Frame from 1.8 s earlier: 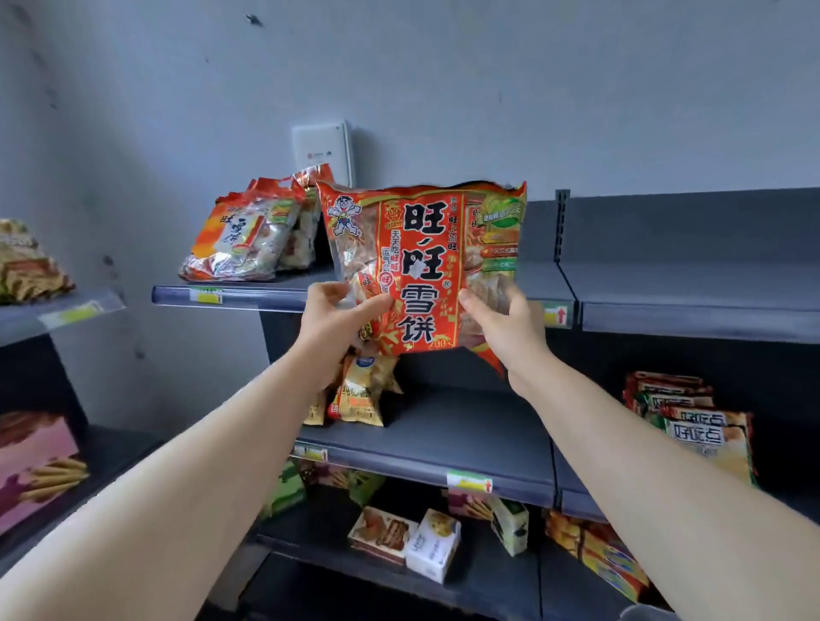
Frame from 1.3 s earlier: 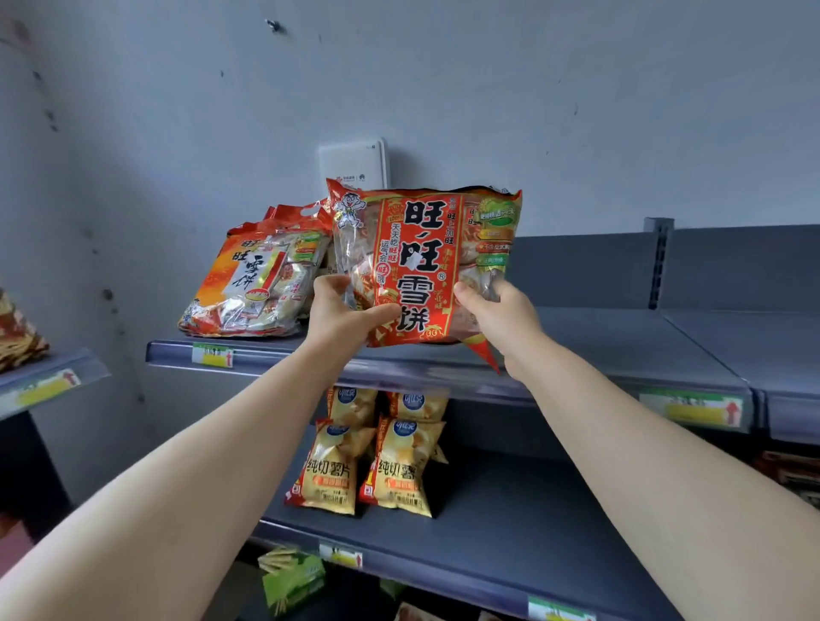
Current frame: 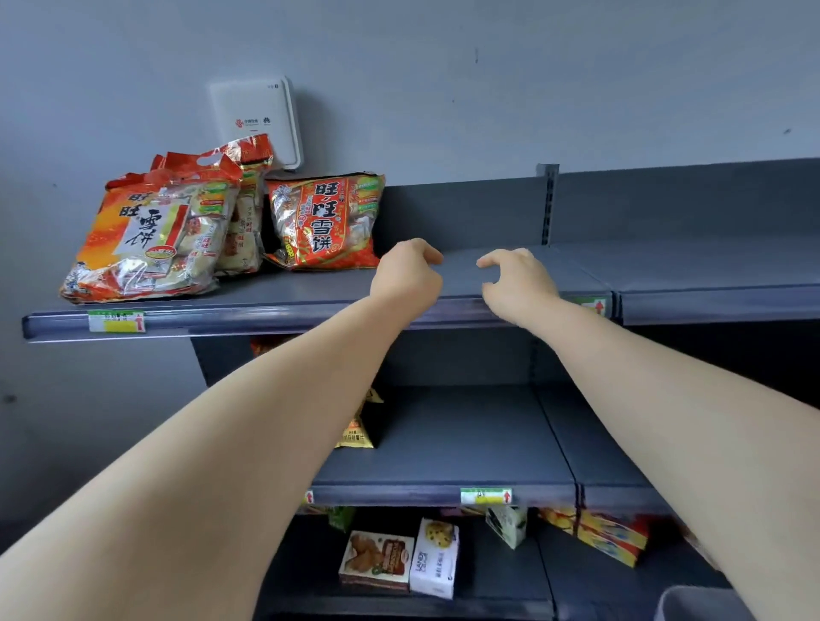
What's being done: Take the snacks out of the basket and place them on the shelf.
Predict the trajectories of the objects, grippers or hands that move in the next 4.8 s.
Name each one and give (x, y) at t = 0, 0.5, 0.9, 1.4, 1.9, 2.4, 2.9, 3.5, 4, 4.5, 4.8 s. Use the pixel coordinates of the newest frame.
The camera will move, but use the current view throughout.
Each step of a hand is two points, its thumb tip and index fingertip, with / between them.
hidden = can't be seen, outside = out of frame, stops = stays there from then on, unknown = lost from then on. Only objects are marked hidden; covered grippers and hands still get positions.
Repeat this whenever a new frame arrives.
left hand: (418, 274)/(437, 253) (654, 413)/(676, 406) outside outside outside outside outside outside outside/(799, 598) outside outside
right hand: (496, 283)/(481, 259) outside/(785, 421) outside outside outside outside outside outside outside outside outside

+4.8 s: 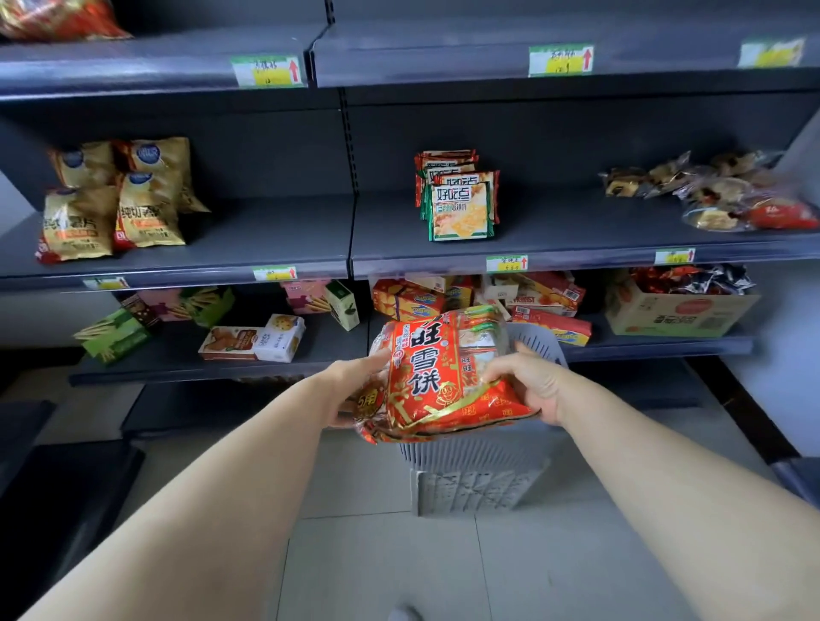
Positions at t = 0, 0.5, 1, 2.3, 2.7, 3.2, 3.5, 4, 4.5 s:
red rice cracker bag: (439, 374) (377, 360) (152, 239) (22, 7) outside outside outside hidden hidden
left hand: (393, 349)/(377, 381) (329, 384)/(299, 384) (58, 283)/(26, 271) outside outside (75, 64)/(101, 60) (203, 175)/(231, 178) (347, 353)/(352, 341) (381, 361)/(384, 365)
right hand: (475, 387)/(480, 350) (424, 379)/(436, 349) (199, 228)/(222, 198) (28, 57)/outside (5, 79)/outside (143, 125)/(149, 73) (259, 228)/(282, 194) (434, 413)/(449, 388) (464, 390)/(471, 370)

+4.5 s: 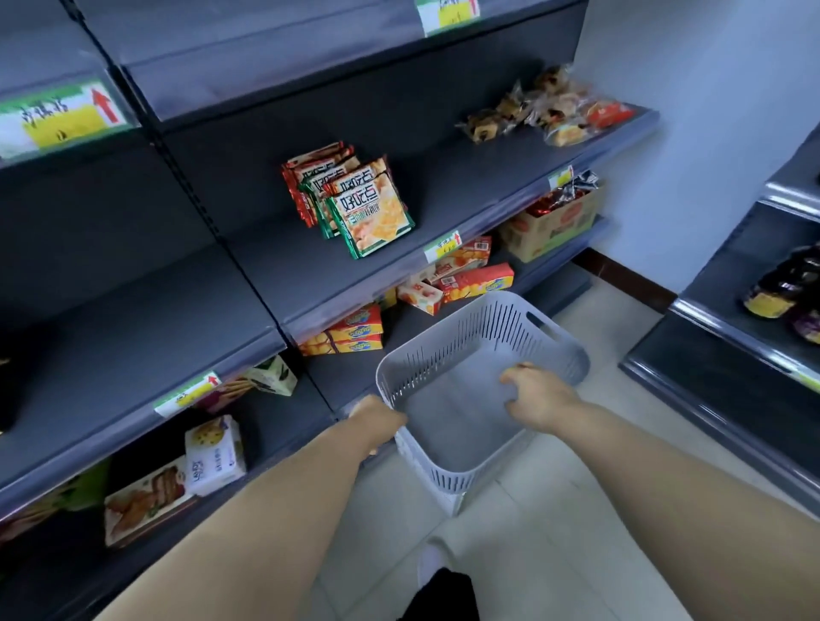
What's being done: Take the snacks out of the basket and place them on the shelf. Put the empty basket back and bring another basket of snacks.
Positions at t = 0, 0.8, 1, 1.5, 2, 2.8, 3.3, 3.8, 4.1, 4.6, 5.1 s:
gray slotted plastic basket: (477, 387) (473, 401) (424, 423) (299, 616) outside hidden hidden hidden hidden hidden hidden
left hand: (403, 421)/(402, 421) (391, 436)/(399, 441) (350, 496)/(358, 497) outside unknown
right hand: (512, 400)/(497, 374) (442, 374)/(430, 368) (403, 376)/(386, 379) (315, 620)/outside outside unknown

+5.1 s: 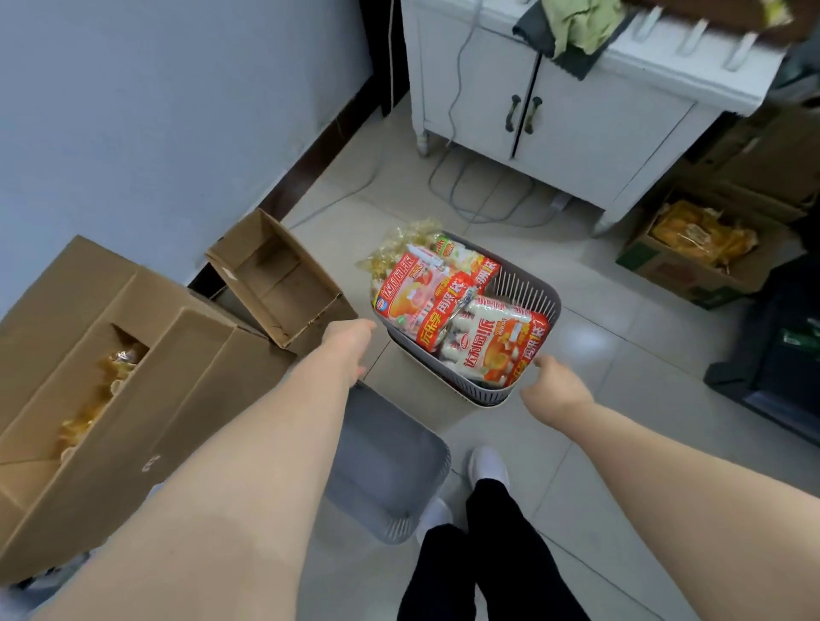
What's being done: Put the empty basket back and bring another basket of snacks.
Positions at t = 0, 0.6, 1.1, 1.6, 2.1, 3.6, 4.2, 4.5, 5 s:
gray slotted plastic basket: (466, 318) (465, 318) (462, 319) (464, 323) (502, 366) hidden hidden hidden hidden
pink strawberry pie bag with gold top: (420, 294) (422, 297) (421, 297) (421, 303) (450, 332) hidden hidden hidden hidden
white and orange pie bag: (495, 342) (492, 335) (491, 336) (496, 342) (565, 427) hidden hidden hidden hidden
left hand: (375, 324)/(360, 325) (381, 244)/(398, 269) (383, 229)/(390, 259) (388, 215)/(399, 256) (439, 209)/(433, 251) unknown
right hand: (528, 384)/(533, 362) (516, 334)/(556, 330) (520, 324)/(561, 324) (526, 333)/(559, 336) (625, 397)/(658, 399) unknown

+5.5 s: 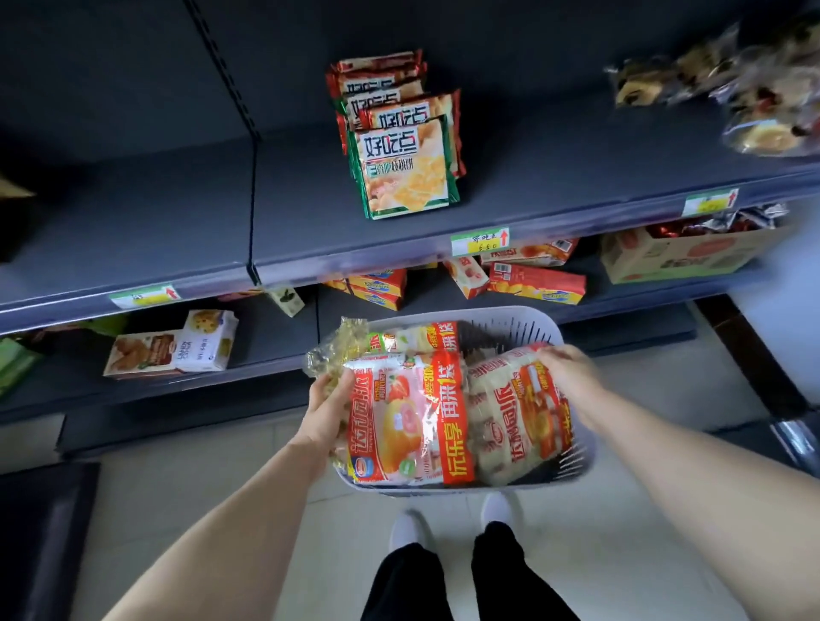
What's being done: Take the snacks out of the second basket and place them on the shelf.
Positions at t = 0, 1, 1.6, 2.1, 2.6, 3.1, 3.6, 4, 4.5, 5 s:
gray slotted plastic basket: (459, 399) (474, 411) stops
pink strawberry pie bag with gold top: (406, 417) (425, 417) (423, 420) (422, 424) (422, 350) (433, 343) (311, 340) (263, 343) (493, 321) outside
left hand: (351, 371)/(338, 372) (353, 371)/(323, 371) (334, 403)/(310, 399) (326, 417)/(309, 411) (376, 348)/(356, 380) (391, 330)/(389, 347) (265, 348)/(253, 339) (209, 324)/(215, 318) (451, 308)/(419, 292) outside
right hand: (536, 346)/(536, 352) (468, 341)/(464, 325) (423, 382)/(426, 341) (424, 395)/(428, 354) (459, 321)/(462, 321) (473, 327)/(470, 331) (367, 351)/(377, 313) (325, 356)/(352, 325) (554, 362)/(563, 314) outside

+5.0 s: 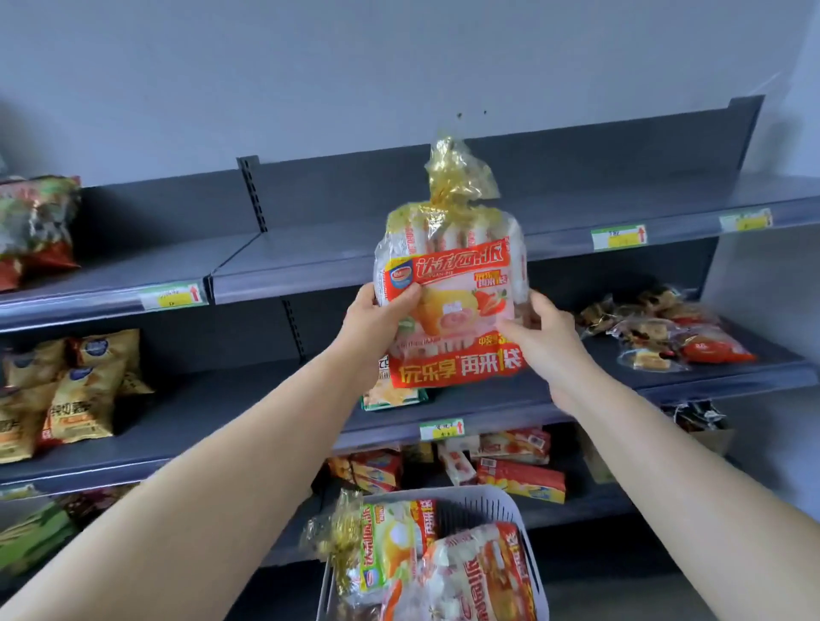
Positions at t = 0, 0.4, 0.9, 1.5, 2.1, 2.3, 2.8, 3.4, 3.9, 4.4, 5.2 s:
pink strawberry pie bag with gold top: (452, 297) (409, 172) (417, 174) (421, 162) (418, 178) stops
white and orange pie bag: (471, 576) (471, 576) (471, 576) (471, 576) (471, 576) (471, 576) (471, 576) (471, 576) (472, 583) (468, 579) (501, 479)
left hand: (418, 285)/(406, 289) (385, 179)/(356, 168) (402, 196)/(371, 180) (400, 193)/(374, 185) (399, 200)/(413, 189) (389, 224)/(407, 210) (379, 389)/(384, 376) (380, 540)/(381, 545) (396, 592)/(384, 600) (413, 547)/(417, 555) (469, 420)/(477, 409)
right hand: (496, 314)/(502, 291) (442, 185)/(450, 169) (448, 189)/(454, 176) (430, 209)/(440, 182) (442, 224)/(437, 205) (439, 245)/(435, 220) (469, 401)/(457, 376) (501, 519)/(488, 506) (503, 540)/(496, 533) (504, 555)/(495, 545) (503, 569)/(543, 518)

